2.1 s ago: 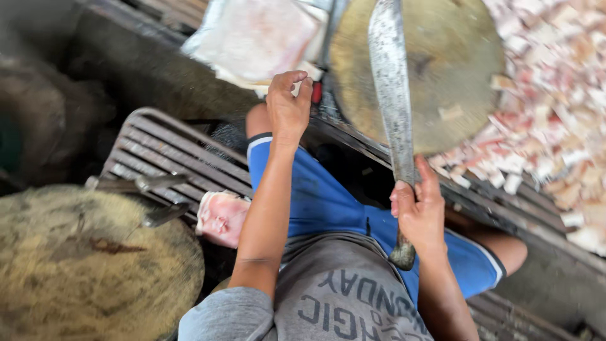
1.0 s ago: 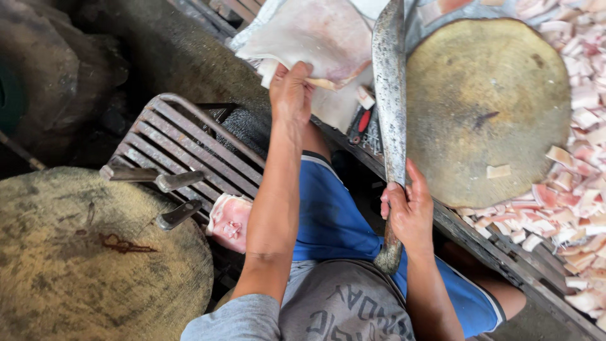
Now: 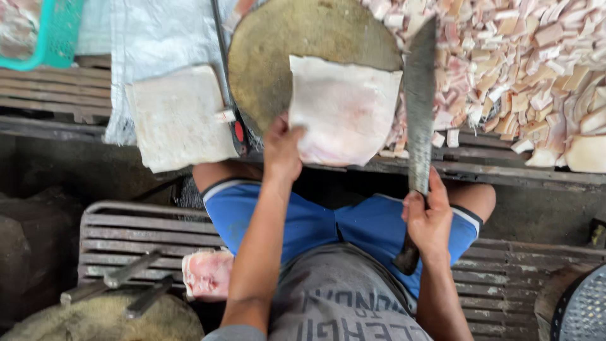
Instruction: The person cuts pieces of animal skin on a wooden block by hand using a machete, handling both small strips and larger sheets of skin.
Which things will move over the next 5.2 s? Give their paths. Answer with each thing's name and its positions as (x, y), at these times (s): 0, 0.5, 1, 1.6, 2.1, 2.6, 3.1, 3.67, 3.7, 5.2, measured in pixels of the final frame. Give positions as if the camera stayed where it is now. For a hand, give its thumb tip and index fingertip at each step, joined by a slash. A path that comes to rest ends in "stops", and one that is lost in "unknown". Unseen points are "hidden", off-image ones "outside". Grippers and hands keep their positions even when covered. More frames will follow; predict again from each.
machete: (419, 137) (380, 142) (394, 127) (351, 145) (494, 165) (361, 148) (341, 135) (337, 136) (342, 138) (415, 131)
pinkish sheet of skin: (341, 109) (330, 91) (325, 93) (322, 99) (329, 100) (310, 114) (309, 133) (290, 140) (289, 141) (274, 65)
left hand: (303, 128)/(299, 108) (340, 131)/(307, 115) (316, 129)/(308, 105) (318, 142)/(299, 113) (325, 140)/(310, 106) (305, 155)/(300, 127) (311, 177)/(309, 159) (293, 168)/(295, 148) (289, 166)/(291, 144) (328, 103)/(303, 72)
right hand: (415, 198)/(429, 169) (393, 196)/(402, 167) (403, 200)/(415, 171) (377, 204)/(381, 176) (409, 193)/(427, 166) (389, 211)/(395, 182) (369, 194)/(371, 164) (366, 190)/(368, 160) (369, 190)/(371, 160) (432, 189)/(442, 159)

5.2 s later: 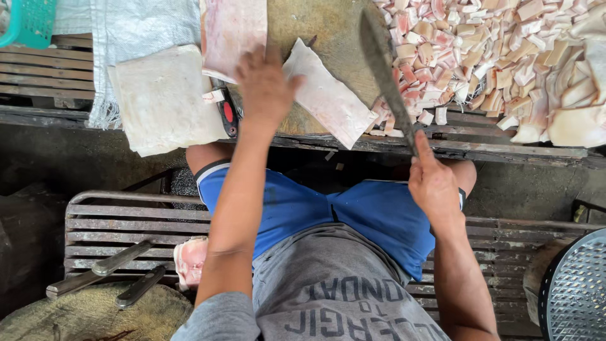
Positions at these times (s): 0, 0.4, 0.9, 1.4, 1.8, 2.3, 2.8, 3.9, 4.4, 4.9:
machete: (395, 102) (393, 101) (404, 109) (357, 106) (520, 103) (378, 102) (348, 106) (344, 100) (514, 105) (364, 97)
wide strip of pale skin: (329, 94) (335, 95) (329, 68) (309, 114) (309, 110) (304, 112) (323, 107) (322, 105) stops
left hand: (301, 81)/(271, 49) (313, 81)/(275, 42) (322, 71)/(315, 57) (293, 127)/(281, 111) (291, 127)/(278, 113) (296, 125)/(285, 113) (295, 120)/(293, 121) (303, 113)/(298, 113) (300, 115)/(296, 113) (310, 113)/(305, 111)
right hand: (416, 161)/(424, 129) (406, 159)/(417, 132) (406, 164)/(420, 130) (379, 174)/(383, 143) (460, 171)/(515, 153) (393, 167)/(401, 137) (374, 168)/(376, 137) (374, 171)/(378, 139) (436, 171)/(487, 158) (381, 169)/(390, 137)

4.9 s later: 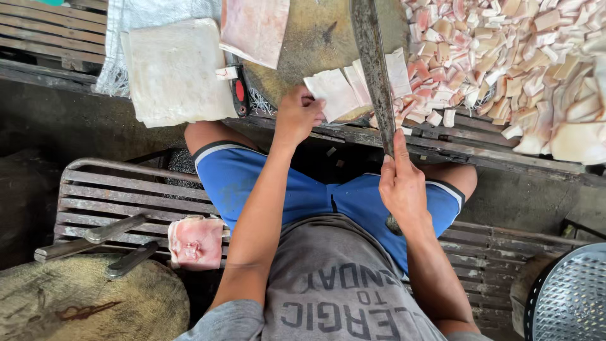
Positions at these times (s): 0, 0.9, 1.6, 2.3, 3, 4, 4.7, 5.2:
machete: (379, 90) (341, 101) (429, 111) (430, 120) (422, 115) (419, 111) (417, 111) (404, 100)
pinkish sheet of skin: (254, 27) (254, 27) (254, 27) (254, 27) (254, 27) (254, 27) (254, 27) (269, 28)
wide strip of pale skin: (333, 92) (319, 96) hidden hidden hidden hidden hidden hidden
bunch of short skin strips: hidden hidden (382, 75) (399, 70) (391, 92) (395, 96) (376, 32) (302, 0)
left hand: (322, 102)/(317, 99) (315, 103)/(299, 93) (346, 115)/(335, 87) (359, 75)/(382, 71) (358, 97)/(403, 71) (365, 104)/(408, 76) (344, 46)/(358, 16) outside
right hand: (388, 164)/(400, 133) (370, 164)/(375, 131) (414, 164)/(439, 136) (413, 170)/(438, 144) (405, 167)/(428, 143) (399, 163)/(423, 139) (397, 160)/(419, 135) (388, 157)/(407, 130)

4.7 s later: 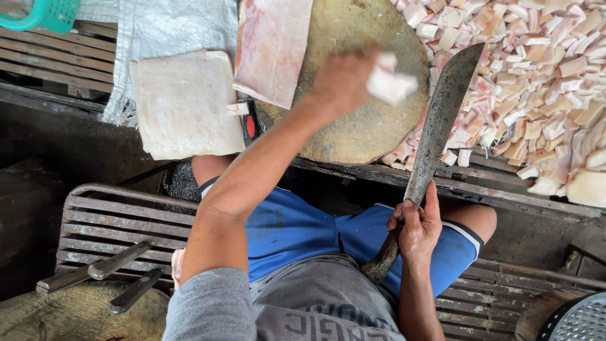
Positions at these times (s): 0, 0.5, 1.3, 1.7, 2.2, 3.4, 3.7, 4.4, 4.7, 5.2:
machete: (429, 152) (415, 141) (404, 137) (429, 145) (382, 126) (379, 130) (594, 186) (420, 124) (414, 117) (399, 134)
pinkish sheet of skin: (272, 49) (280, 64) (233, 67) (345, 123) (339, 125) (341, 134) (344, 134) (330, 136) (323, 138) (321, 136)
bunch of short skin strips: (390, 81) (313, 51) stops
left hand: (356, 83)/(371, 55) (308, 26)/(272, 10) (241, 57)/(237, 55) (338, 110)/(326, 106) (310, 131)/(299, 120) (311, 128)/(312, 118) (312, 127)/(313, 120) (303, 130)/(301, 120) (295, 135)/(292, 125) (294, 132)/(289, 116)
right hand: (407, 201)/(430, 175) (397, 198)/(418, 170) (390, 200)/(412, 170) (412, 216)/(437, 186) (401, 194)/(406, 163) (395, 199)/(403, 169) (485, 233)/(545, 230) (415, 195)/(435, 167) (403, 214)/(428, 189) (401, 206)/(417, 178)

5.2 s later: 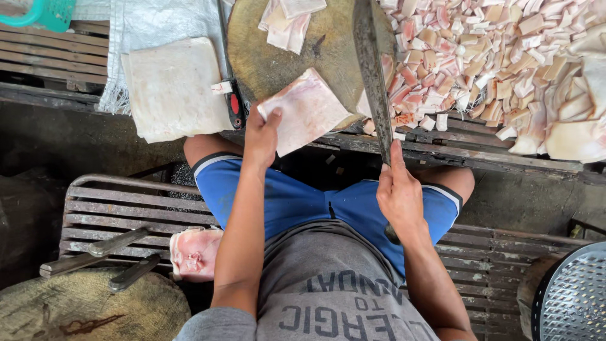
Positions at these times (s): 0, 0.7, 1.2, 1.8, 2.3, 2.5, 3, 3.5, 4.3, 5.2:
machete: (377, 99) (389, 83) (346, 107) (358, 92) (444, 85) (335, 100) (361, 91) (349, 91) (369, 107) (432, 116)
pinkish sheet of skin: (305, 110) (319, 103) (292, 110) (321, 101) (319, 100) (319, 96) (315, 100) (317, 95) hidden hidden
bunch of long skin strips: hidden hidden hidden hidden hidden hidden hidden hidden (338, 93) (351, 106)
left hand: (279, 109)/(273, 95) (302, 109)/(292, 94) (287, 108)/(276, 83) (299, 99)/(285, 88) (296, 100)/(286, 89) (296, 97)/(288, 84) (303, 95)/(297, 83) (290, 100)/(275, 94) (319, 110)/(308, 87) (320, 111)/(344, 85)
right hand: (385, 169)/(397, 140) (400, 169)/(420, 141) (379, 173)/(379, 139) (378, 165)/(385, 134) (426, 166)/(457, 142) (374, 154)/(372, 127) (377, 158)/(384, 127) (378, 164)/(387, 132) (371, 156)/(382, 123) (412, 168)/(435, 144)

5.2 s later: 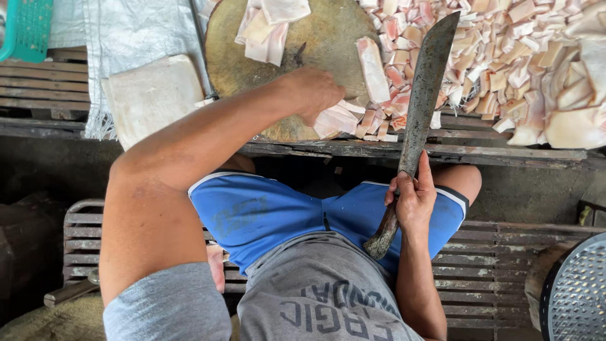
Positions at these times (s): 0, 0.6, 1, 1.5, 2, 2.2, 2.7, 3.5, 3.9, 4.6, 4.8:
machete: (419, 121) (386, 108) (405, 116) (411, 122) (359, 110) (426, 91) (385, 94) (327, 113) (424, 99) (324, 118) (348, 109)
bunch of long skin strips: (337, 116) (279, 19) (271, 26) (260, 35) stops
narrow strip of skin: (373, 70) (373, 70) (373, 70) (376, 82) (322, 120) (321, 119) (319, 121) (317, 122) (317, 122) hidden hidden
left hand: (305, 124)/(327, 96) (285, 43)/outside unknown
right hand: (403, 175)/(424, 149) (379, 169)/(397, 137) (392, 172)/(412, 143) (399, 176)/(419, 148) (378, 177)/(387, 145) (413, 182)/(437, 155) (400, 181)/(413, 151) (370, 186)/(371, 156) (397, 187)/(420, 167) (367, 187)/(361, 157) (379, 189)/(382, 157)

